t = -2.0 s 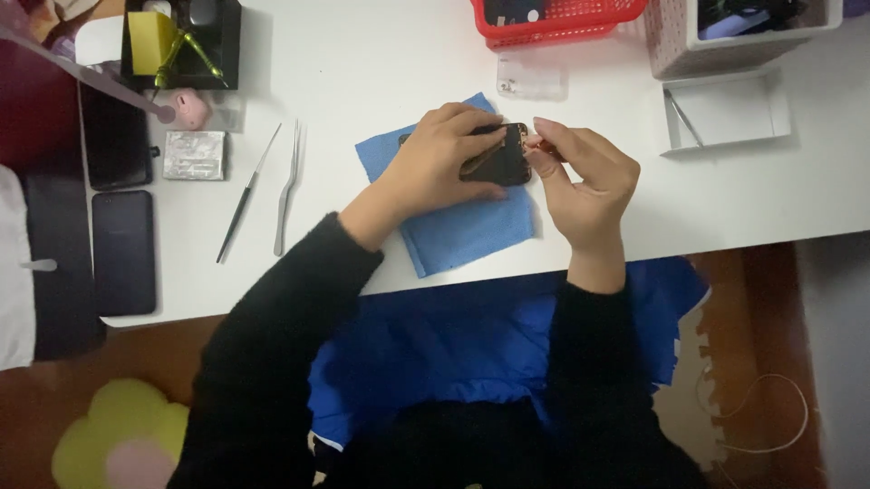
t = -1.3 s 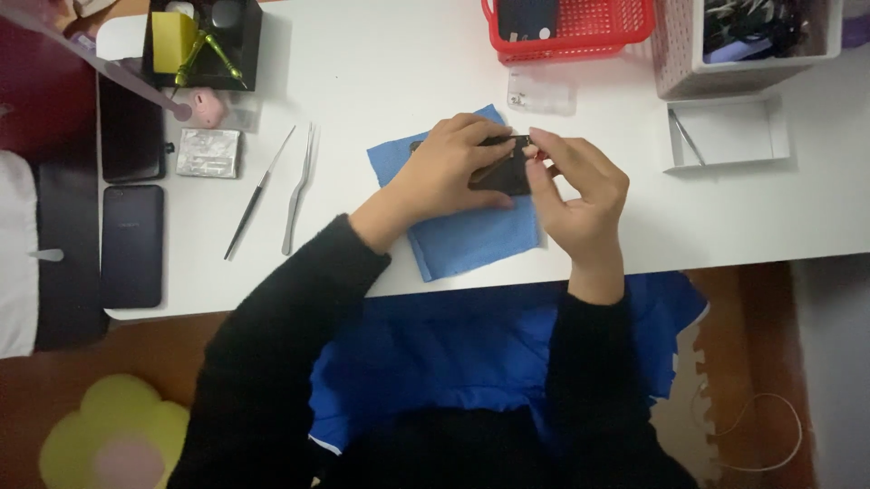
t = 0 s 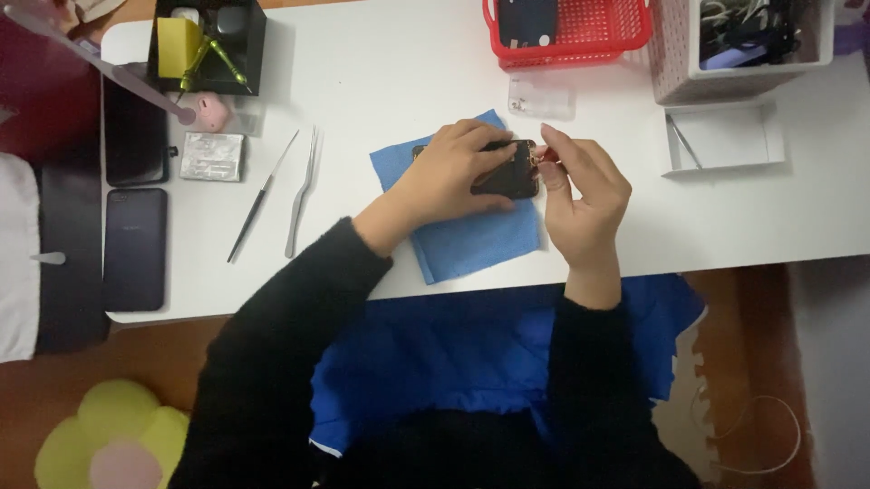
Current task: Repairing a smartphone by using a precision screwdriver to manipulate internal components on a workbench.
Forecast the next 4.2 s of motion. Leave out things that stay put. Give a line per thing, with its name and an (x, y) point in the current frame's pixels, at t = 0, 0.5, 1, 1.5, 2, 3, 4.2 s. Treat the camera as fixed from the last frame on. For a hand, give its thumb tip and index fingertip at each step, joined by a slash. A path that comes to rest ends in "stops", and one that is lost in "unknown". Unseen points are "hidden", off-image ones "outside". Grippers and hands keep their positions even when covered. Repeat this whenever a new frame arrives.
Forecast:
red precision screwdriver: (549, 155) (550, 156) (544, 155) (545, 157) (548, 148) (541, 152) (565, 146)
right hand: (542, 156)/(545, 128) (542, 156)/(540, 129) (543, 157)/(541, 126) (527, 158)/(536, 135) (542, 152)/(546, 121) (527, 162)/(531, 127) (551, 149)/(584, 113)

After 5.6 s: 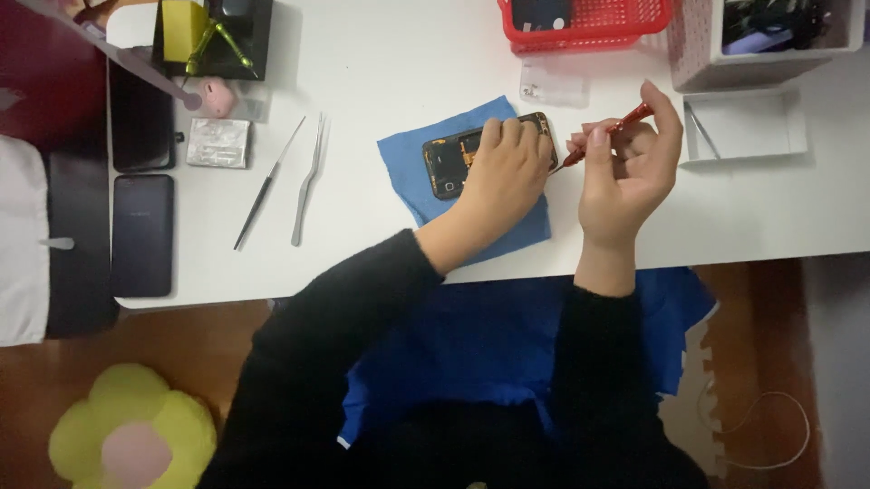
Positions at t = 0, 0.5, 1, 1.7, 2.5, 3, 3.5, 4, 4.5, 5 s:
red precision screwdriver: (602, 137) (613, 142) (609, 149) (593, 136) (581, 136) (614, 136) (615, 140) stops
left hand: (536, 151)/(533, 159) (544, 157)/(537, 155) (526, 164)/(531, 163) (525, 152)/(530, 141) (525, 150)/(527, 145) (544, 160)/(540, 149) (546, 147)/(529, 136) (541, 134)/(528, 136) (526, 99)/(519, 101) (521, 68)/(521, 62)
right hand: (599, 124)/(639, 91) (615, 127)/(655, 94) (615, 131)/(650, 94) (594, 124)/(629, 102) (580, 126)/(608, 105) (621, 125)/(666, 105) (629, 126)/(674, 105) (622, 127)/(663, 112) stops

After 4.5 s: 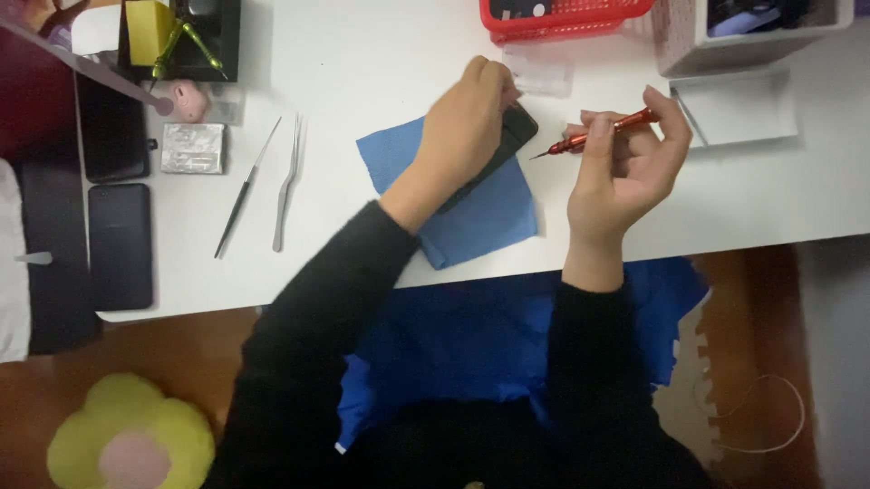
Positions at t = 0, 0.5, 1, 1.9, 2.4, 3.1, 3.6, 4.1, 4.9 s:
opened black smartphone with orange flex cables: (474, 155) (473, 150) (473, 150) (473, 150) (474, 151) (478, 146) (477, 148) (431, 164) (428, 144)
red precision screwdriver: (595, 134) (598, 136) (593, 134) (586, 134) (591, 136) (592, 136) (601, 137) (533, 156) (529, 163)
left hand: (507, 90)/(501, 93) (500, 58)/(500, 53) (468, 87)/(479, 82) (502, 65)/(505, 65) (508, 162)/(479, 106) (509, 163)/(482, 102) (492, 113)/(475, 113) (431, 126)/(429, 123) (426, 138)/(412, 98)
right hand: (604, 117)/(645, 99) (606, 118)/(645, 98) (603, 113)/(640, 94) (593, 113)/(635, 91) (605, 116)/(645, 87) (607, 114)/(643, 88) (619, 111)/(659, 86) (531, 139)/(540, 107) (526, 145)/(532, 114)

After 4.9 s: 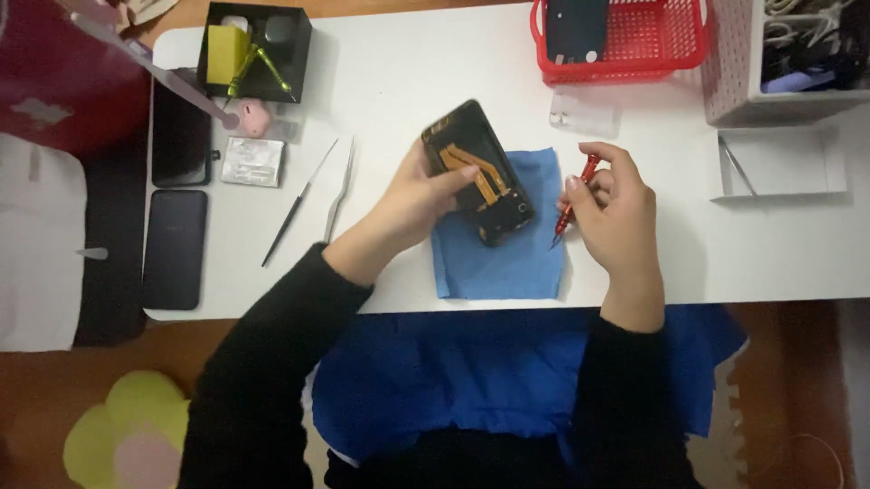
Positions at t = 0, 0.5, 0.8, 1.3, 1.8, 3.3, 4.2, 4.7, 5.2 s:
opened black smartphone with orange flex cables: (477, 173) (483, 200) (482, 207) (485, 214) (483, 203) stops
red precision screwdriver: (575, 198) (573, 199) (574, 196) (572, 197) (571, 197) (637, 222) (517, 307) (614, 241) (761, 168)
left hand: (478, 167)/(465, 128) (433, 146)/(432, 132) (465, 163)/(431, 107) (479, 257)/(497, 175) (469, 245)/(469, 188) (397, 261)/(390, 244) (476, 313)/(481, 277) (426, 262)/(426, 246) (416, 263)/(418, 252)
right hand: (573, 180)/(581, 152) (574, 178)/(581, 150) (574, 179)/(579, 152) (568, 179)/(579, 149) (566, 181)/(578, 148) (648, 229)/(641, 216) (474, 309)/(491, 279) (602, 223)/(611, 228) (744, 159)/(742, 172)

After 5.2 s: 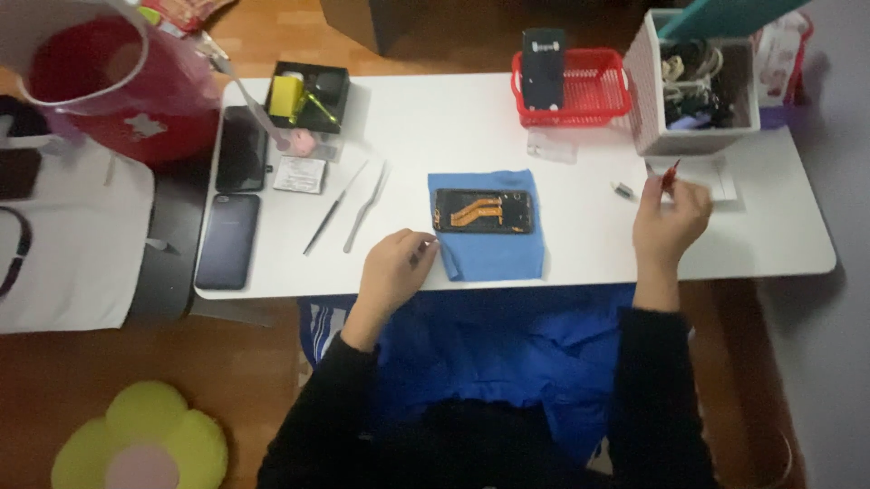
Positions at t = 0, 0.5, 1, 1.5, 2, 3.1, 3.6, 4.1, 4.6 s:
red precision screwdriver: (670, 178) (623, 142) (628, 142) (622, 145) stops
left hand: (431, 247)/(433, 240) (432, 246)/(433, 242) (432, 245)/(432, 240) (340, 233)/(330, 219) (312, 234)/(307, 233) (314, 230)/(315, 212) (312, 229)/(314, 211) (312, 232)/(311, 213) (421, 256)/(416, 233)
right hand: (659, 173)/(660, 183) (607, 140)/(618, 148) (608, 151)/(616, 155) (621, 186)/(634, 172) (516, 183)/(512, 185) (555, 192)/(559, 181) (556, 185)/(559, 177) (558, 186)/(559, 178) (500, 209)/(501, 184)

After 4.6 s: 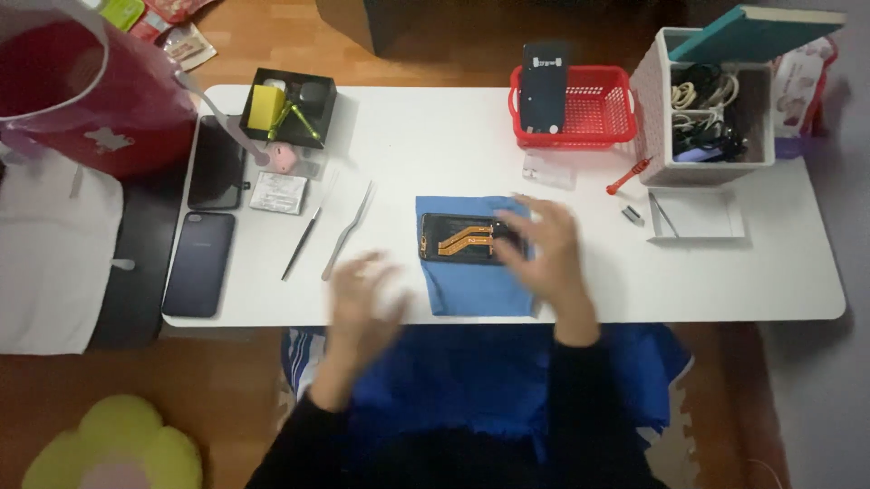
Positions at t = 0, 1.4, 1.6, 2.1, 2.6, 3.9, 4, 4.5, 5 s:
opened black smartphone with orange flex cables: (472, 239) (534, 229) (484, 245) (492, 234) stops
left hand: (407, 291)/(401, 268) (463, 276)/(468, 259) (466, 272)/(458, 229) (461, 263)/(457, 221) (461, 259)/(444, 216) (406, 314)/(419, 289) (427, 323)/(429, 289) (416, 329)/(415, 306) (423, 322)/(419, 325)
right hand: (494, 242)/(496, 216) (552, 232)/(557, 205) (505, 243)/(506, 215) (509, 247)/(514, 215) (520, 245)/(521, 210) (496, 247)/(504, 220) (498, 247)/(504, 219) (500, 249)/(506, 220) (660, 204)/(678, 208)

